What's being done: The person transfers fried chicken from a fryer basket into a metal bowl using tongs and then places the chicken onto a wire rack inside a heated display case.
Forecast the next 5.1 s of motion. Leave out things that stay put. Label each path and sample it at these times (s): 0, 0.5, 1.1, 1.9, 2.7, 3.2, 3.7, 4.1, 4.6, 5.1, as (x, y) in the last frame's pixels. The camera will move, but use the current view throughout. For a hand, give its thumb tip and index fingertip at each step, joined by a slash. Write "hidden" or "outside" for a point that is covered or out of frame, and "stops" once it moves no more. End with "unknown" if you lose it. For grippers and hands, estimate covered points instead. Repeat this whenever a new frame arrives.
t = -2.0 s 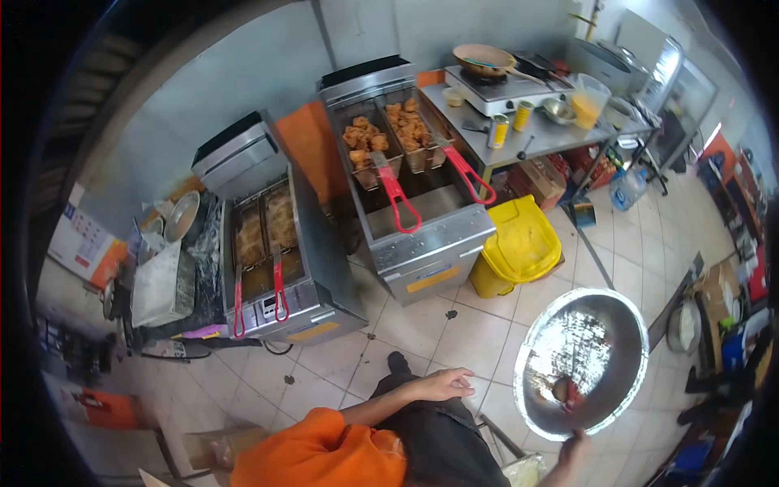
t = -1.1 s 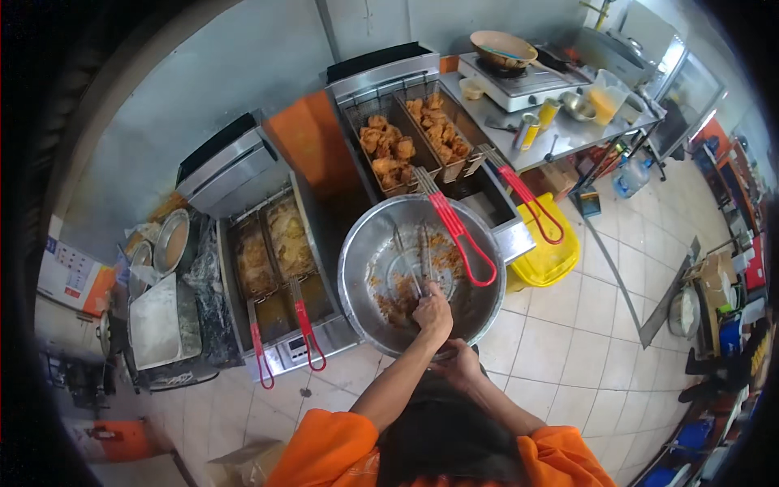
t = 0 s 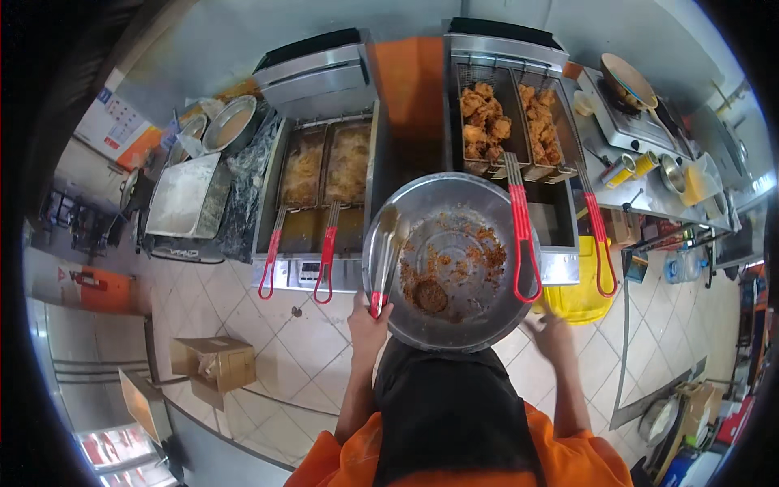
large metal bowl: (452, 262) (459, 260) (448, 254) (470, 211) (471, 218) (473, 241) (495, 268) (509, 252) (509, 250) (540, 247)
metal tongs with red grip: (385, 259) (394, 238) (331, 219) (371, 187) (374, 202) (376, 218) (388, 239) (394, 240) (392, 249) (439, 232)
wire fryer basket with red handle: (489, 122) (489, 122) (486, 111) (507, 164) (497, 149) (497, 88) (484, 115) stops
wire fryer basket with red handle: (544, 127) (544, 127) (544, 127) (544, 127) (544, 127) (544, 127) (544, 127) (549, 124) (589, 124) (611, 228)
small round strainer: (430, 296) (428, 293) (413, 278) (441, 240) hidden hidden hidden hidden hidden hidden
left hand: (389, 308)/(360, 290) (391, 291)/(379, 285) (366, 252)/(361, 258) (403, 216)/(400, 226) (408, 229)/(404, 240) (414, 262)/(408, 261) (430, 290)/(424, 285) (442, 279)/(432, 272) (444, 281)/(437, 276) (487, 273)/(479, 272)
right hand: (521, 320)/(539, 301) (543, 215)/(514, 218) (539, 256)/(538, 244) (548, 336)/(548, 317) (537, 325)/(537, 297) (519, 178)/(510, 167) (604, 218)/(622, 202) (586, 220)/(572, 215) (634, 263)/(626, 247) (606, 394)/(605, 375)

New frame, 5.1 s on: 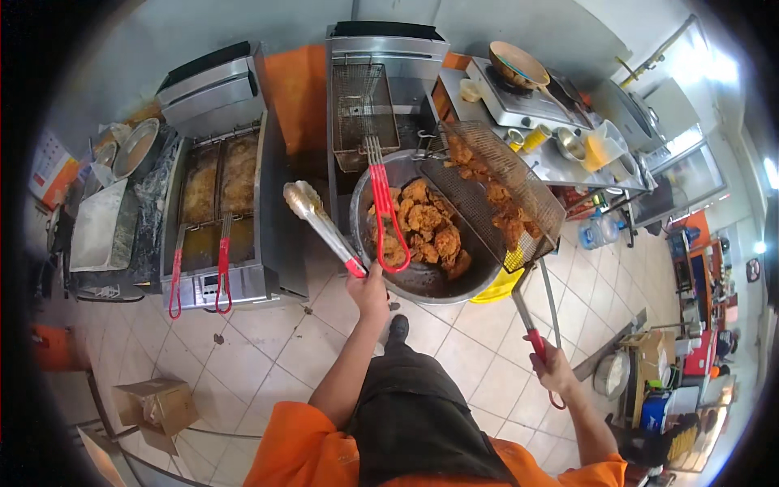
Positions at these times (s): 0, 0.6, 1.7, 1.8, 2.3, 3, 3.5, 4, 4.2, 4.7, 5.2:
large metal bowl: (428, 228) (429, 232) (409, 238) (405, 238) (401, 282) outside outside outside outside stops
metal tongs with red grip: (326, 229) (321, 239) (283, 235) (284, 232) (376, 301) (520, 391) outside outside outside outside outside
wire fryer basket with red handle: (497, 195) (475, 199) (426, 112) (426, 112) (426, 112) hidden hidden hidden hidden hidden hidden
left hand: (379, 261)/(372, 262) (377, 264)/(371, 268) (324, 265)/(316, 262) (323, 263)/(315, 261) (306, 259)/(296, 248) (468, 404)/(470, 397) outside outside outside outside (471, 333)/(481, 350)
right hand: (534, 357)/(528, 339) (496, 366)/(496, 341) (470, 196)/(465, 201) (470, 202)/(464, 209) (467, 283)/(464, 287) outside outside outside outside outside (488, 353)/(507, 329)

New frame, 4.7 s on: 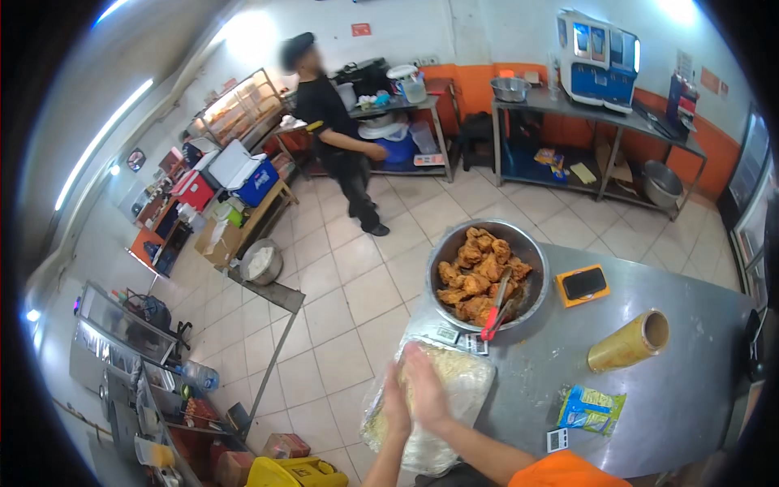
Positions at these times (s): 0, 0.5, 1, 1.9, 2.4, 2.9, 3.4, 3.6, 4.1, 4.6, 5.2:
large metal bowl: (488, 275) (488, 275) (488, 275) (488, 275) (488, 275) (504, 297) (519, 328) (505, 279) (406, 151) (307, 125) (270, 124)
metal tongs with red grip: (498, 307) (498, 307) (498, 307) (521, 301) (531, 298) (581, 324) (609, 332) (573, 260) (428, 93) (323, 97) (282, 104)
left hand: (387, 387)/(397, 366) outside outside/(294, 485) (281, 310)/(308, 309) (351, 254)/(367, 265) (466, 279)/(469, 291) (485, 282)/(477, 292) (463, 244)/(463, 259) (374, 147)/(377, 159) (297, 148)/(298, 155) (264, 150)/(267, 152)
right hand: (418, 368)/(411, 349) outside outside (345, 313)/(350, 294) (543, 344)/(558, 348) (557, 373)/(561, 385) (581, 363)/(575, 371) (572, 285)/(570, 296) (454, 129)/(463, 138) (348, 119)/(350, 122) (299, 119)/(301, 121)

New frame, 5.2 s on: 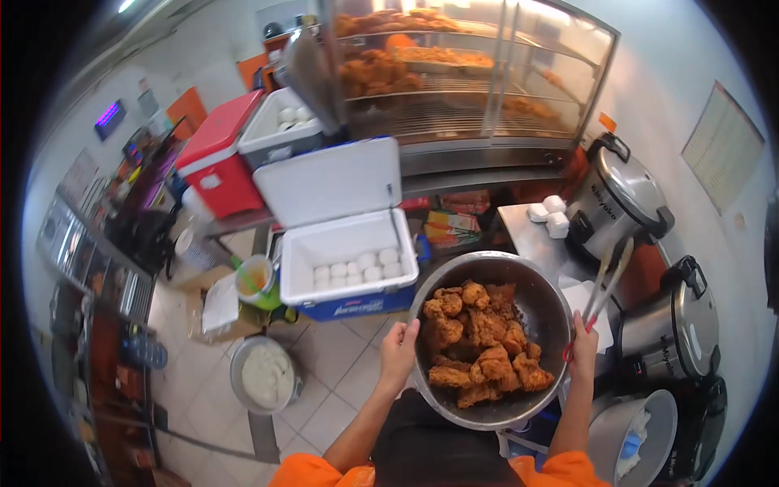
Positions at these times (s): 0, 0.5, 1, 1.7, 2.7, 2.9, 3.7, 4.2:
large metal bowl: (492, 340) (489, 219) (490, 233) (488, 244) (483, 236) stops
metal tongs with red grip: (602, 290) (557, 212) (566, 160) (579, 157) (581, 153) (582, 150) (547, 150) (505, 163)
sliding glass door: (545, 75) (545, 75) (545, 75) (545, 75) (494, 74) (494, 74) (431, 69) (387, 80)
left hand: (411, 323)/(413, 338) (419, 246)/(425, 258) (421, 243)/(427, 255) (423, 256)/(423, 267) (433, 261)/(430, 268) (434, 262)/(430, 268) (437, 254)/(434, 264) (439, 252)/(437, 262)
right hand: (576, 310)/(571, 325) (540, 230)/(538, 242) (554, 184)/(557, 189) (575, 177)/(578, 176) (581, 169)/(583, 170) (580, 167)/(583, 169) (548, 171)/(550, 172) (509, 182)/(513, 180)

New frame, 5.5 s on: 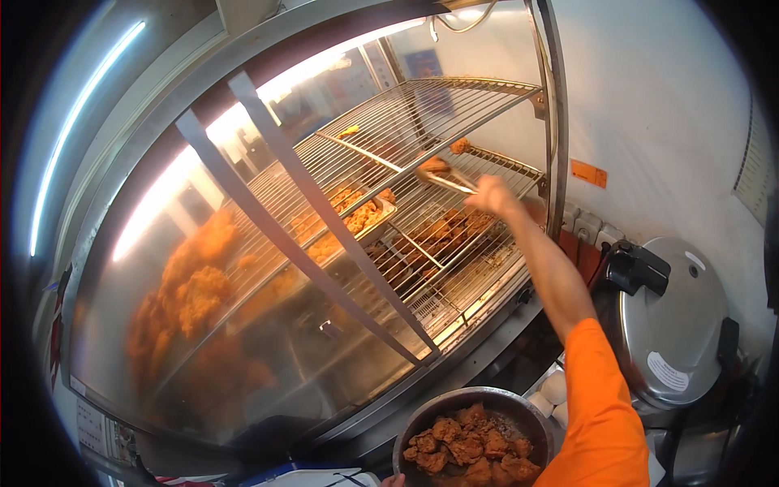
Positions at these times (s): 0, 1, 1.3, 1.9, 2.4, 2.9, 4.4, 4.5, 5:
metal tongs with red grip: (450, 181) (498, 452) (533, 408) (476, 195) (492, 435) (508, 258) (458, 472) (460, 476) (492, 179)
fried chicken piece: (433, 167) (401, 185) stops
fried chicken piece: hidden (458, 452) (494, 377) (407, 187) stops
fried chicken piece: hidden hidden hidden hidden (463, 437) (478, 217) (437, 179) stops
fried chicken piece: hidden hidden hidden hidden hidden hidden (428, 462) (428, 461) (477, 168)
right hand: (470, 200)/(479, 198) (532, 471)/(542, 457) (554, 442)/(559, 444) (504, 236)/(516, 239) (523, 451)/(529, 434) (534, 305)/(543, 294) outside/(497, 477) outside/(503, 479) (516, 198)/(529, 197)

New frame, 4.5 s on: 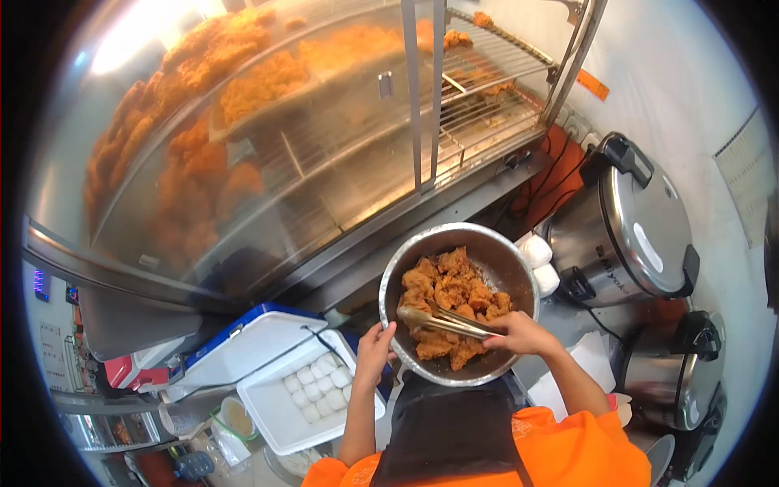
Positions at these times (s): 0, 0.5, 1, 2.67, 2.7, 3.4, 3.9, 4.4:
metal tongs with red grip: (448, 323) (509, 51) (524, 193) (537, 157) (540, 194) (564, 226) (520, 25) (489, 284)
fried chicken piece: (414, 307) (492, 44) stops
fried chicken piece: hidden (506, 327) (505, 324) (505, 325) (505, 325) (516, 196) (491, 17) (484, 36)
right hand: (489, 345)/(489, 332) (527, 72)/(538, 75) (571, 211)/(570, 198) (583, 162)/(593, 160) (587, 204)/(593, 192) (604, 253)/(603, 251) (550, 44)/(564, 50) (531, 304)/(530, 285)

